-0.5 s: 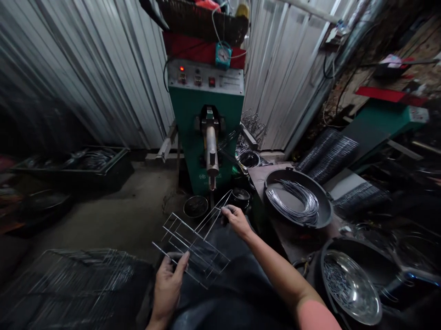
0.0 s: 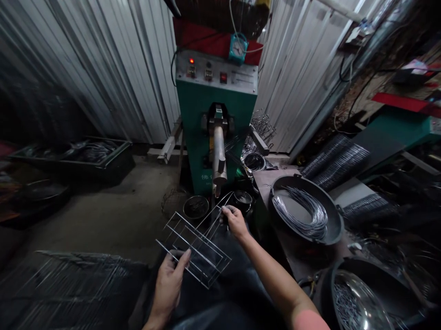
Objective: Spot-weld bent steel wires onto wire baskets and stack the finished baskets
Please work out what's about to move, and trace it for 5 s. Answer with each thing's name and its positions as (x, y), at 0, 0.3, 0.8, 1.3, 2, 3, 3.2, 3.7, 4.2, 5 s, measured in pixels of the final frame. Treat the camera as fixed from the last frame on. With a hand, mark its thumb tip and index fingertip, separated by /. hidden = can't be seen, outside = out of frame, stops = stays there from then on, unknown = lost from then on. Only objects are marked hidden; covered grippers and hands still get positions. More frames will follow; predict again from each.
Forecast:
wire basket: (196, 243) (197, 237) (197, 228) (197, 229) (194, 228) (190, 267) (185, 260) (199, 255) (196, 255) (199, 242)
small wire hook: (222, 208) (221, 204) (222, 197) hidden hidden hidden hidden hidden hidden hidden
small wire hook: hidden hidden hidden hidden hidden hidden hidden hidden (341, 283) (229, 210)
left hand: (190, 250)/(188, 257) (190, 242)/(187, 248) (193, 231)/(190, 236) (193, 233)/(190, 237) (191, 227)/(188, 232) (167, 325)/(177, 328) (176, 316)/(163, 306) (193, 275)/(179, 258) (191, 271)/(182, 260) (191, 253)/(183, 245)
right hand: (222, 206)/(222, 214) (221, 203)/(222, 210) (221, 197)/(222, 203) (219, 225)/(218, 230) (214, 226)/(212, 233) (265, 231)/(263, 233) (339, 279)/(335, 280) (345, 307)/(339, 305) (345, 287)/(339, 285) (229, 208)/(228, 216)

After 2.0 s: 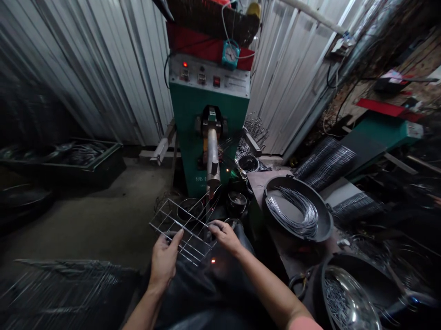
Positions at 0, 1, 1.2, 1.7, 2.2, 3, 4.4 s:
wire basket: (187, 229) (184, 269) (179, 262) (193, 256) (190, 256) (193, 243) (190, 235)
small wire hook: hidden hidden hidden hidden (330, 277) (223, 210) (216, 199)
left hand: (184, 228)/(181, 233) (159, 329)/outside (169, 318)/(156, 309) (186, 275)/(172, 259) (184, 272)/(175, 262) (185, 254)/(176, 246) (183, 239)/(177, 237)
right hand: (208, 226)/(206, 234) (258, 230)/(256, 232) (329, 274)/(325, 275) (335, 302)/(330, 300) (334, 282)/(329, 280) (223, 208)/(222, 217) (215, 197)/(216, 204)

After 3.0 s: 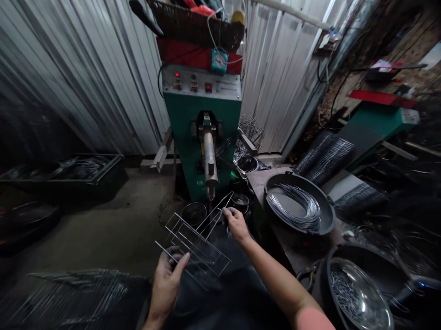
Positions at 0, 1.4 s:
small wire hook: (223, 210) (216, 200)
left hand: (189, 254)/(181, 248) (187, 241)/(181, 240)
right hand: (223, 208)/(223, 216) (215, 198)/(217, 205)

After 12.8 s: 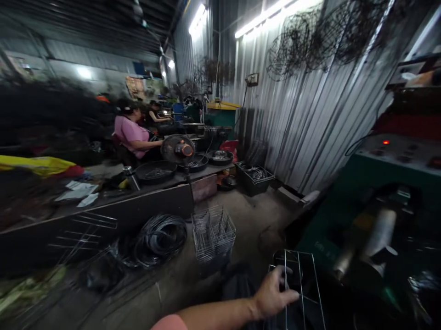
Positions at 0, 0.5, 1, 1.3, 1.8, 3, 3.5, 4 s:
wire basket: (298, 290) (297, 289) (293, 267) (303, 281) (314, 293) (319, 298) stops
bent steel wire: hidden hidden (397, 322) (386, 324) (372, 319) (375, 314) (376, 316) (387, 327)
left hand: (299, 301)/(296, 276) (298, 298)/(293, 274) (294, 256)/(290, 243) (302, 264)/(298, 250) (317, 279)/(312, 263) (323, 277)/(320, 262) stops

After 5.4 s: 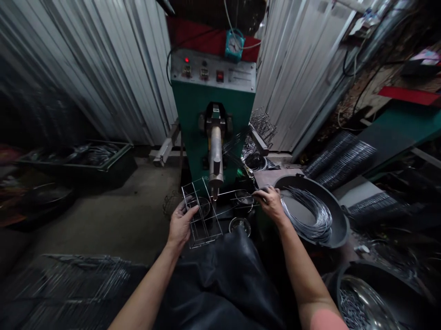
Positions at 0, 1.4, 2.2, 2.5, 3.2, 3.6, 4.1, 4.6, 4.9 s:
wire basket: (208, 215) (211, 212) (210, 210) (208, 218) (210, 220) (171, 274) (202, 286) (203, 248) (203, 234)
bent steel wire: (238, 192) (230, 192) (229, 191) (230, 195) (229, 204) (212, 192) (247, 207) (238, 209) (237, 198)
left hand: (199, 206)/(193, 196) (201, 202)/(196, 192) (202, 197)/(198, 188) (202, 205)/(198, 194) (200, 214)/(196, 201) (128, 260)/(122, 271) (164, 272)/(177, 273) (198, 280)/(175, 252) (204, 249)/(193, 237)
right hand: (252, 196)/(249, 196) (236, 197)/(234, 198) (235, 194)/(233, 195) (237, 201)/(236, 202) (235, 213)/(234, 213) (255, 256)/(248, 231) outside (222, 269)/(217, 269) (216, 241)/(212, 242)

